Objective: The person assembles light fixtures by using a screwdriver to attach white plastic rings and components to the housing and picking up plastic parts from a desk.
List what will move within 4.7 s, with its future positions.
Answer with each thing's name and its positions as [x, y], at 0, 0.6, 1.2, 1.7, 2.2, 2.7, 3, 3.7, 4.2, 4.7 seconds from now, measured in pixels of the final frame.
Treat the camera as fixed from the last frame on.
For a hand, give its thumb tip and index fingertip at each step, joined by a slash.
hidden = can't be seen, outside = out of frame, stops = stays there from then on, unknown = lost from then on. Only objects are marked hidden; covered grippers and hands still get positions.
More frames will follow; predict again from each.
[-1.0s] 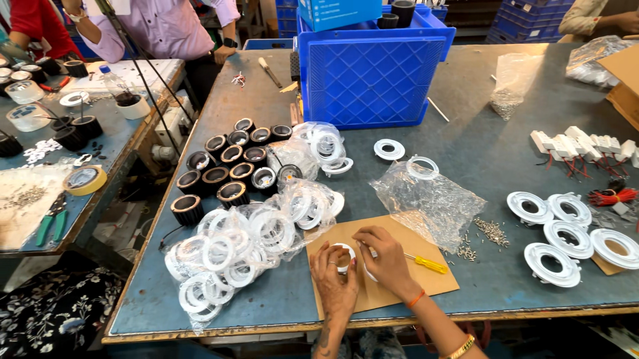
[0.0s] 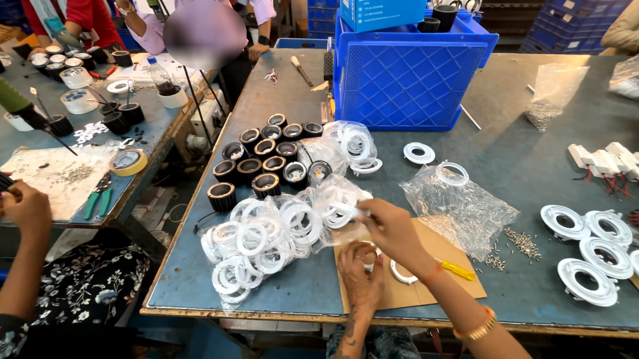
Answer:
clear plastic bag of white rings: [337, 204] [337, 204] [340, 207] [347, 196] [353, 203] [353, 205] [352, 205] [352, 209] [350, 207] [353, 211]
large white plastic ring: [341, 212] [388, 250] [342, 215] hidden hidden hidden hidden hidden hidden hidden
left hand: [383, 257]/[373, 247] [399, 272]/[360, 234] [383, 263]/[358, 239] [387, 262]/[362, 233] [373, 256]/[354, 233] [378, 258]/[354, 232] [381, 260]/[364, 234] [385, 261]/[370, 236] [384, 261]/[367, 235] [385, 260]/[357, 232]
right hand: [362, 221]/[359, 209] [417, 247]/[404, 245] [357, 236]/[343, 217] [364, 217]/[359, 176] [370, 222]/[360, 212] [371, 215]/[364, 190] [365, 214]/[360, 189] [355, 225]/[351, 196] [366, 218]/[355, 197] [398, 220]/[394, 210]

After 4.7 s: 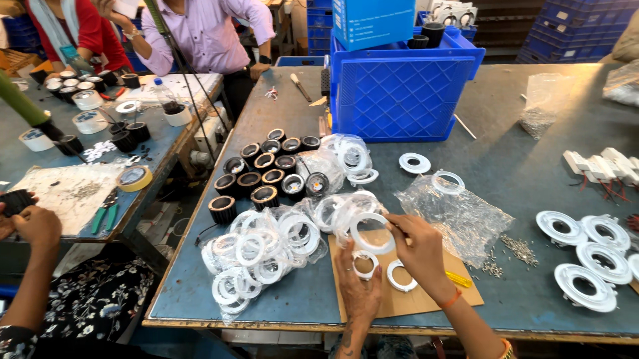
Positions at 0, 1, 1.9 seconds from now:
large white plastic ring: [372, 232] [415, 283] [400, 309]
left hand: [379, 268]/[351, 239] [376, 290]/[365, 268] [381, 320]/[377, 300]
right hand: [390, 228]/[386, 218] [444, 283]/[437, 272] [473, 322]/[459, 312]

